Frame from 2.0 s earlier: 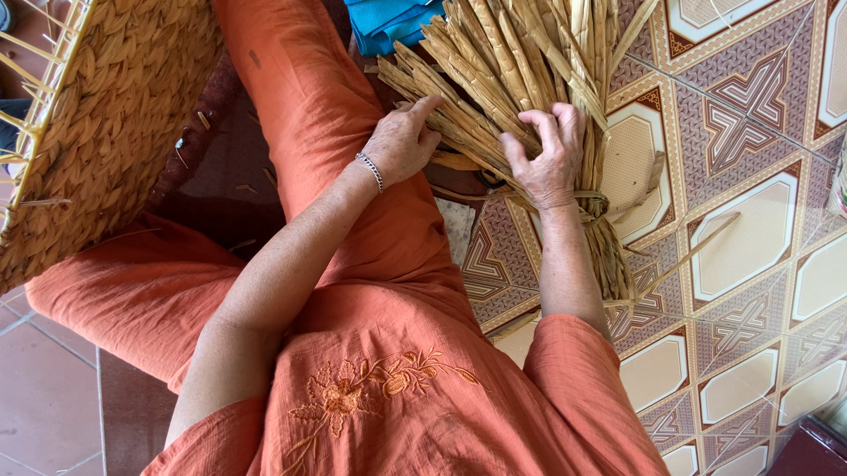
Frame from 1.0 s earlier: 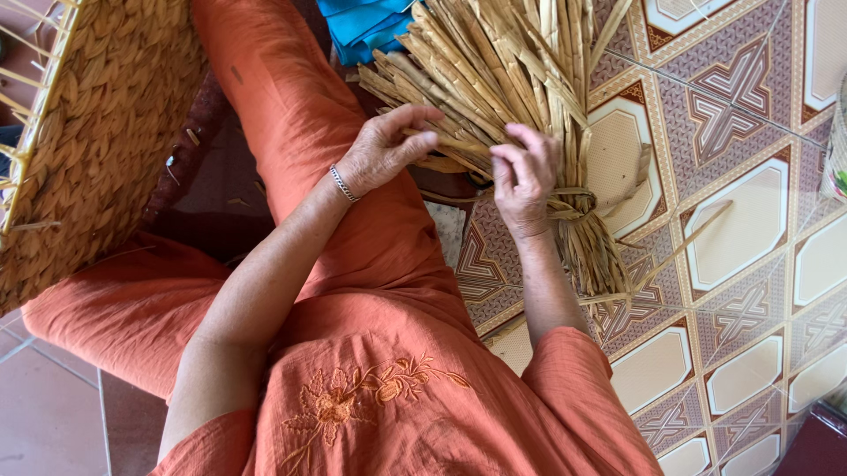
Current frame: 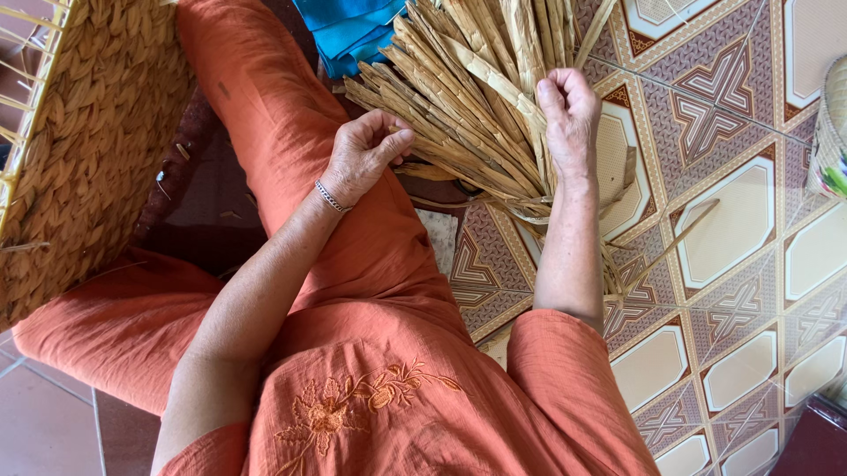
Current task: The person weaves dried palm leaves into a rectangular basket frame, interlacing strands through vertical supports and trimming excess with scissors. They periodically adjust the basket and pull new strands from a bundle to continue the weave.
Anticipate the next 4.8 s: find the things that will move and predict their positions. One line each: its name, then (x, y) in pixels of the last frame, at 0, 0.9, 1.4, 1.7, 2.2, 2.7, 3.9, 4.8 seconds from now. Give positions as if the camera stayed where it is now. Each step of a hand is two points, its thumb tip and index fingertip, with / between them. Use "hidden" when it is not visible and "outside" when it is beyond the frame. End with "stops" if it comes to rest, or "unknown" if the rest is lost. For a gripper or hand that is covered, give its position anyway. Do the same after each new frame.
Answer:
tied bundle of dried palm leaves: (500, 112) (507, 127) (554, 128) (516, 96) stops
long dried palm leaf strip: hidden (432, 146) (328, 119) (330, 137) (307, 164) (278, 167) (188, 160) (98, 237)
left hand: (409, 134)/(408, 134) (369, 106)/(383, 106) (111, 158)/(120, 145) (182, 206)/(172, 197) (219, 270)/(209, 250) (221, 286)/(229, 289) (143, 275)/(146, 257) (117, 263)/(112, 252)
right hand: (542, 81)/(543, 91) (490, 201)/(562, 144) (572, 177)/(609, 128) (436, 195)/(432, 185) (249, 226)/(255, 232) (278, 146)/(284, 154) (161, 230)/(123, 226) (57, 275)/(27, 278)

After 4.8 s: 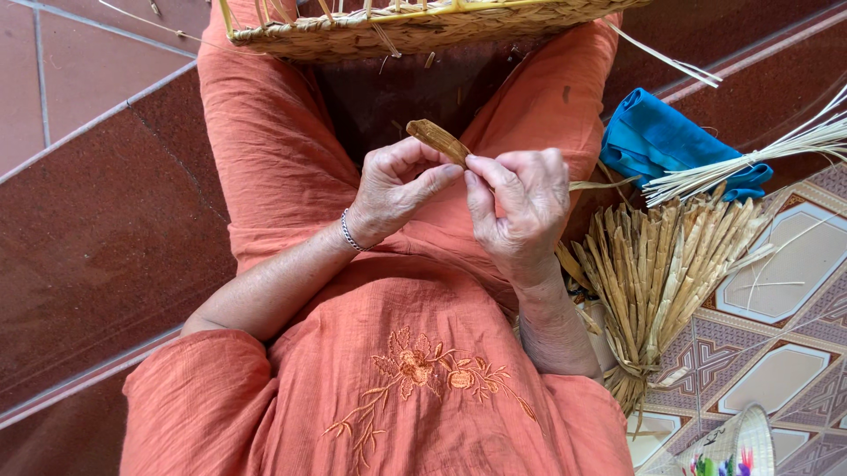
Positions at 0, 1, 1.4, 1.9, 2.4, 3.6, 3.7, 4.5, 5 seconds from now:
long dried palm leaf strip: (510, 172) (486, 187) (481, 200) (473, 211) (486, 208) (402, 129) (429, 125) (417, 160) (540, 170)
thin dried palm leaf strip: hidden hidden hidden hidden hidden (712, 287) (710, 284) (683, 257) (683, 257)
left hand: (454, 173)/(455, 161) (469, 172)/(470, 162) (466, 165)/(469, 163) (467, 169)/(468, 162) (472, 162)/(465, 161) (288, 87)/(290, 88) (310, 101)/(300, 92) (304, 189)/(315, 183) (345, 199)/(338, 167)
right hand: (471, 168)/(474, 160) (500, 164)/(489, 164) (495, 162)/(487, 166) (480, 171)/(478, 163) (485, 166)/(483, 163) (771, 381)/(764, 357) (746, 352)/(736, 348) (565, 113)/(551, 101) (711, 91)/(711, 57)

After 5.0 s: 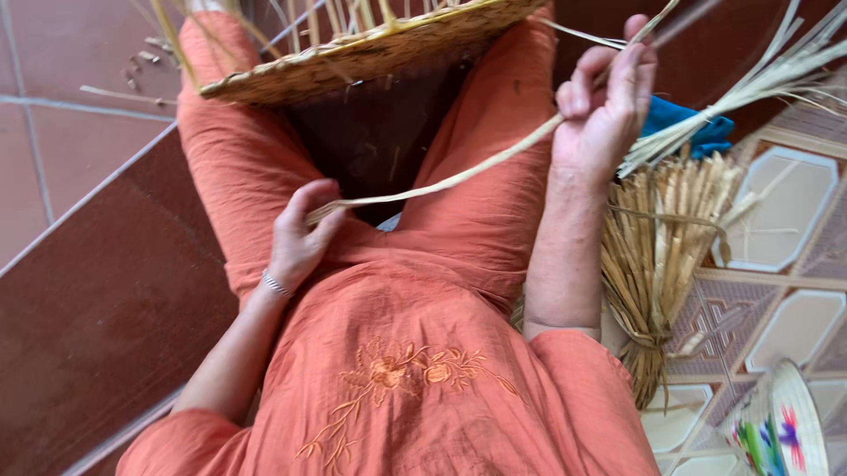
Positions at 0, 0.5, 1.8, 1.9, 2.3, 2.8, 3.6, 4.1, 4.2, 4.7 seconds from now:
rectangular woven basket: (364, 46) (385, 32) (383, 17) (382, 18) (386, 19) (386, 19) (383, 11) (385, 15) (387, 15) (384, 6)
long dried palm leaf strip: (510, 151) (413, 162) (400, 146) (400, 146) (404, 142) (401, 148) (398, 144) (430, 139) (492, 132) (562, 166)
left hand: (337, 211)/(326, 182) (315, 58)/(320, 47) (310, 49)/(313, 48) (309, 50)/(315, 44) (310, 51)/(317, 48) (311, 57)/(317, 43) (315, 41)/(313, 22) (326, 46)/(319, 30) (328, 49)/(322, 36) (332, 47)/(321, 41)
right hand: (645, 50)/(639, 21) (368, 92)/(375, 74) (325, 74)/(321, 78) (322, 76)/(318, 80) (320, 65)/(316, 74) (320, 60)/(313, 72) (360, 101)/(358, 95) (446, 144)/(434, 131) (500, 161)/(500, 123) (694, 172)/(661, 141)

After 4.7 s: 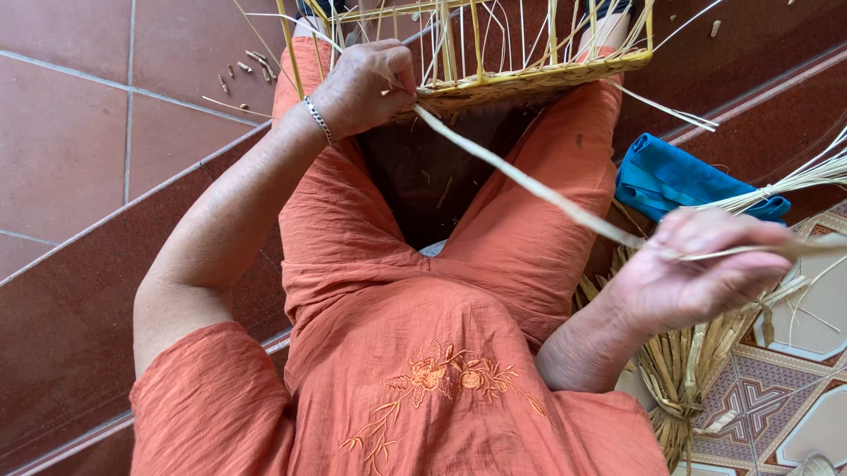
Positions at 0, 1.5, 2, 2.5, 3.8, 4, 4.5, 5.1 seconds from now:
long dried palm leaf strip: (622, 235) (416, 159) (416, 159) (416, 160) (425, 169) (429, 148) (430, 124) (454, 163)
left hand: (413, 92)/(405, 86) (405, 67)/(400, 60) (409, 66)/(414, 66) (414, 79)/(408, 76) (412, 98)/(415, 86) (408, 94)/(397, 83) (409, 92)/(405, 87) (411, 97)/(415, 89)
right hand: (763, 266)/(730, 230) (419, 105)/(425, 116) (418, 102)/(427, 109) (417, 105)/(427, 110) (409, 122)/(432, 124) (428, 161)/(440, 158) (427, 151)/(439, 122) (449, 123)/(455, 124)

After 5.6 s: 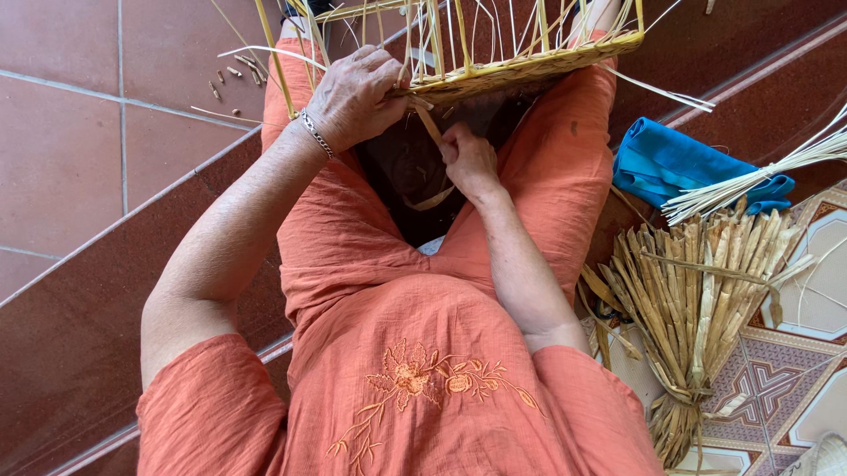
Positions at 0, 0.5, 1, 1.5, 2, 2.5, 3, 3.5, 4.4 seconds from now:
long dried palm leaf strip: (447, 159) (458, 204) (560, 213) (452, 167) (421, 161) (403, 152) (416, 147) (409, 140) (427, 115)
left hand: (401, 97)/(393, 84) (411, 96)/(405, 86) (409, 98)/(397, 82) (412, 58)/(399, 27) (406, 62)/(413, 59) (399, 73)/(404, 60) (407, 76)/(405, 61) (403, 69)/(403, 54) (404, 118)/(410, 71)
right hand: (441, 142)/(444, 141) (469, 222)/(459, 215) (565, 236)/(552, 201) (451, 149)/(449, 170) (441, 102)/(437, 98) (421, 102)/(417, 104) (416, 103)/(422, 101) (414, 97)/(419, 96) (429, 138)/(429, 107)

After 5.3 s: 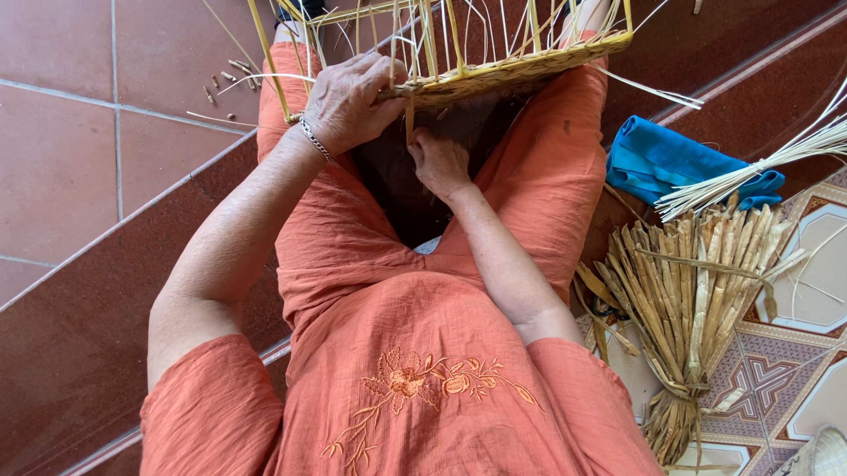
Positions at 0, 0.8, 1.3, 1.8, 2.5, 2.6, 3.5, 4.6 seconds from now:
long dried palm leaf strip: (412, 135) (426, 134) (502, 161) (571, 161) (516, 166) (484, 174) (407, 141) (413, 142)
left hand: (409, 101)/(397, 79) (407, 99)/(394, 87) (383, 90)/(398, 61) (401, 66)/(400, 45) (404, 96)/(393, 92) (398, 95)/(388, 91) (399, 55)/(402, 38) (401, 87)/(402, 70)
right hand: (406, 143)/(412, 139) (417, 121)/(419, 130) (515, 152)/(505, 143) (587, 169)/(571, 161) (528, 173)/(525, 169) (492, 164)/(491, 173) (444, 99)/(447, 100) (422, 108)/(432, 112)

